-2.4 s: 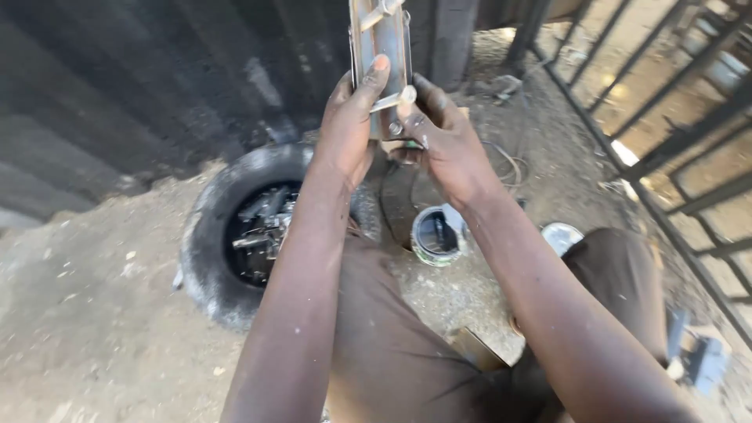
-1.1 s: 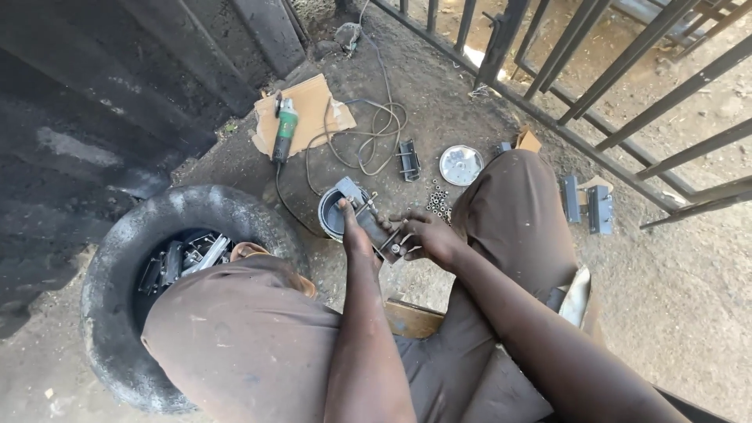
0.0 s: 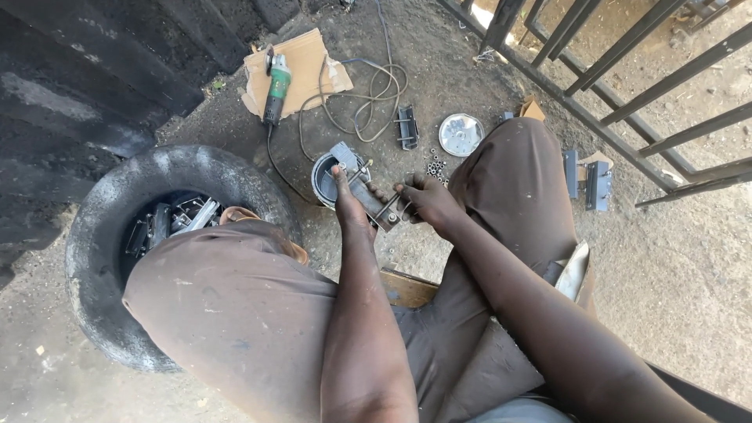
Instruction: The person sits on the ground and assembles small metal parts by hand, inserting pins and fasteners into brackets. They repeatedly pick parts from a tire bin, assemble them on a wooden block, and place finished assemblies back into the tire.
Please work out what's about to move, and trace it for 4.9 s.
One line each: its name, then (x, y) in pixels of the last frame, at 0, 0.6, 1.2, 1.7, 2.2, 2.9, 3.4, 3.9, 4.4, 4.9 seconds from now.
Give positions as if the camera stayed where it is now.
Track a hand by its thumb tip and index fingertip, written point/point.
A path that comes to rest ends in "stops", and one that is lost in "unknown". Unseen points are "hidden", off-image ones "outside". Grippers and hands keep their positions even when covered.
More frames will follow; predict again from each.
steel bracket with protruding bolts: (375, 201) (396, 211) (382, 214) (389, 213) (402, 214) (397, 217) (404, 217) (401, 215) (407, 207) (403, 206)
left hand: (336, 168)/(369, 182) (381, 163)/(394, 180) (368, 173)/(383, 197) (378, 175)/(390, 201) (393, 169)/(404, 194) (378, 173)/(394, 200) (384, 171)/(397, 197) (402, 177)/(398, 189) (396, 161)/(409, 177) (380, 158)/(403, 179)
right hand: (396, 188)/(399, 193) (401, 183)/(403, 179) (413, 187)/(398, 170) (422, 180)/(406, 171) (418, 170)/(421, 164) (536, 283)/(486, 360) unknown

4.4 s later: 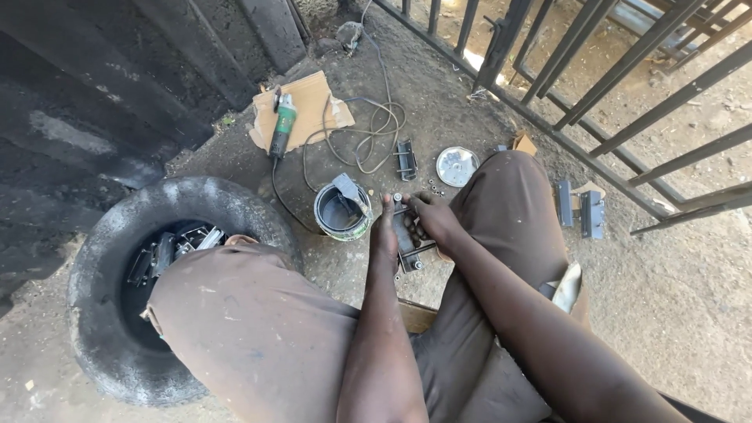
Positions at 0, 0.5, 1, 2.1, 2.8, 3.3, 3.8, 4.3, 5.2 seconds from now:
left hand: (391, 191)/(404, 206) (376, 189)/(398, 208) (382, 190)/(398, 210) (384, 184)/(406, 211) (390, 191)/(405, 210) (390, 192)/(401, 209) (387, 195)/(393, 217) (393, 199)/(405, 222) (377, 201)/(399, 223)

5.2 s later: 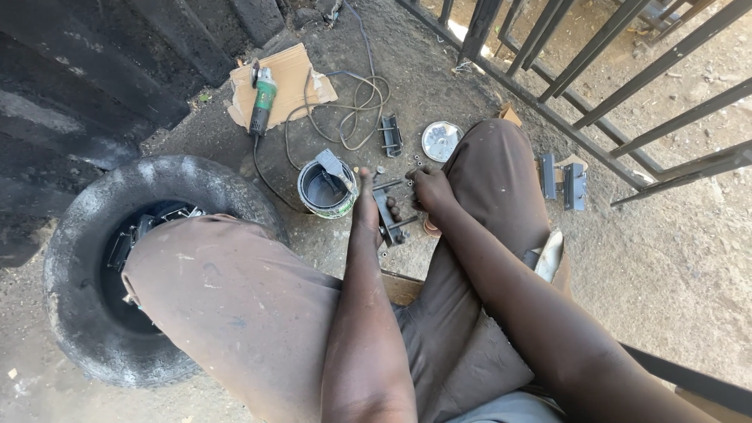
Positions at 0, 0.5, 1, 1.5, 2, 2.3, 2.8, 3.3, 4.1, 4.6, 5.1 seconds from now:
steel bracket with protruding bolts: (387, 211) (364, 210) (366, 207) (364, 208) (365, 209) (363, 210) (363, 213) (365, 212) (367, 212) stops
left hand: (366, 170)/(389, 193) (333, 188)/(357, 199) (338, 189)/(362, 199) (332, 190)/(356, 201) (336, 189)/(356, 202) (333, 188)/(351, 204) (334, 188)/(353, 204) (337, 187)/(354, 202) (340, 185)/(357, 200) (342, 181)/(358, 197) (350, 180)/(365, 201)
right hand: (405, 177)/(404, 180) (379, 200)/(382, 188) (380, 199)/(383, 188) (385, 202)/(389, 189) (388, 206)/(391, 191) (388, 209)/(391, 195) (389, 207)/(390, 194) (386, 210)/(388, 196) (387, 212)/(385, 210) (390, 211)/(381, 212) (389, 215)/(383, 218)

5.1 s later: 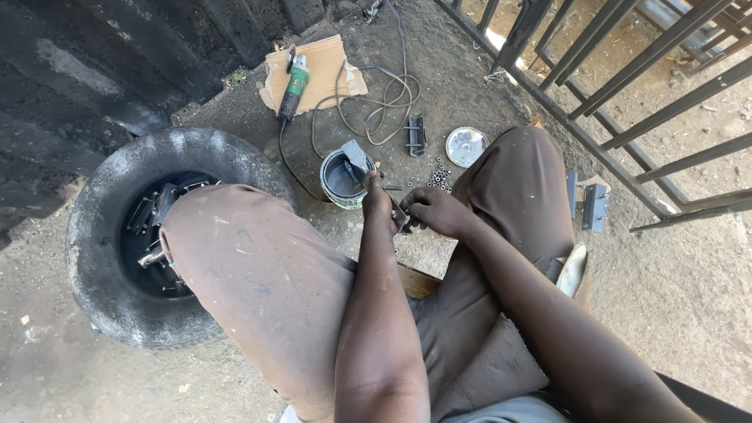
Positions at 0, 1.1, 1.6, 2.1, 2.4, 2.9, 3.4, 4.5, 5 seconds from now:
steel bracket with protruding bolts: (390, 204) (388, 208) (387, 206) (389, 182) (404, 184) (408, 188) (408, 191) (408, 193) (407, 197)
left hand: (375, 169)/(385, 193) (375, 172)/(382, 197) (375, 169)/(384, 193) (386, 141)/(380, 163) (419, 149)/(399, 158) (427, 150)/(409, 159) (425, 150)/(413, 163) (428, 154)/(411, 166) (424, 156)/(409, 169)
right hand: (409, 208)/(402, 210) (411, 214)/(402, 214) (410, 209)/(403, 212) (432, 161)/(427, 169) (439, 158)/(427, 142) (435, 146)/(432, 147) (432, 150)/(432, 156) (429, 161)/(431, 155) (428, 161)/(430, 158)

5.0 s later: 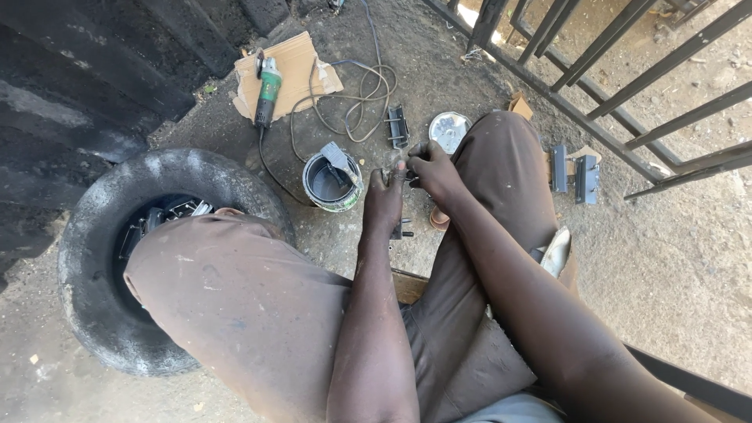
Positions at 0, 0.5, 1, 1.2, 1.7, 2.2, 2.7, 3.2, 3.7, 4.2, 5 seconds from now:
steel bracket with protruding bolts: (396, 195) (396, 195) (391, 200) (385, 205) (390, 222) (397, 218) (363, 139) stops
gray steel bracket with protruding bolts: hidden hidden hidden hidden hidden hidden hidden hidden (183, 257) (173, 258) (96, 112)
left hand: (400, 160)/(389, 173) (399, 161)/(388, 174) (392, 162)/(379, 176) (381, 164)/(376, 184) (376, 162)/(375, 190) (384, 158)/(391, 179) (316, 84)/(315, 99) (146, 157)/(151, 163) (196, 260)/(197, 271) (199, 257)/(187, 270) (30, 59)/(77, 64)
right hand: (407, 161)/(410, 157) (408, 155)/(413, 157) (413, 162)/(418, 155) (417, 152)/(421, 153) (419, 160)/(424, 161) (390, 180)/(393, 188) (383, 127)/(388, 130) (326, 194)/(326, 195) (180, 232)/(183, 228) (191, 250)/(197, 248) (100, 115)/(109, 119)

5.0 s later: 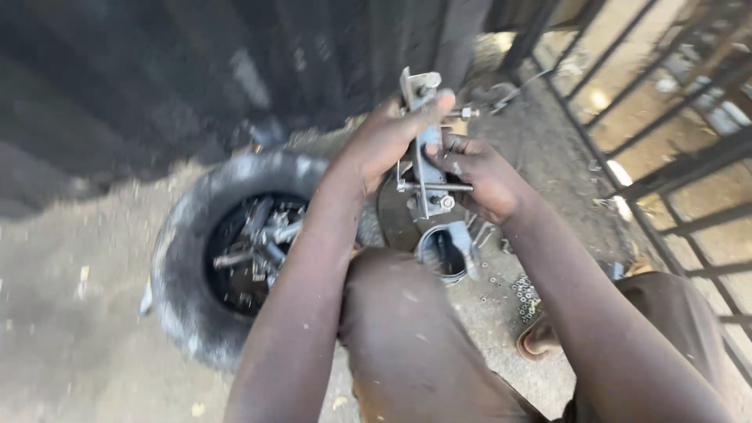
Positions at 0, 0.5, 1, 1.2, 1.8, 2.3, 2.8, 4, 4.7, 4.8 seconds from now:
gray steel bracket with protruding bolts: (428, 147) (618, 299) (568, 319) (567, 319) (563, 313) (564, 321) (564, 323) (560, 328) (563, 327) (567, 327)
left hand: (449, 97)/(435, 103) (665, 237)/(611, 237) (585, 266)/(552, 277) (589, 268)/(562, 279) (589, 264)/(570, 276) (584, 270)/(572, 281) (585, 271)/(573, 283) (593, 278)/(554, 283) (583, 272)/(560, 285) (590, 273)/(562, 285)
right hand: (422, 149)/(415, 152) (666, 273)/(645, 274) (594, 297)/(584, 286) (586, 293)/(577, 284) (592, 291)/(576, 276) (590, 293)/(572, 279) (592, 292)/(573, 281) (584, 299)/(568, 296) (599, 302)/(579, 292) (600, 303)/(581, 292)

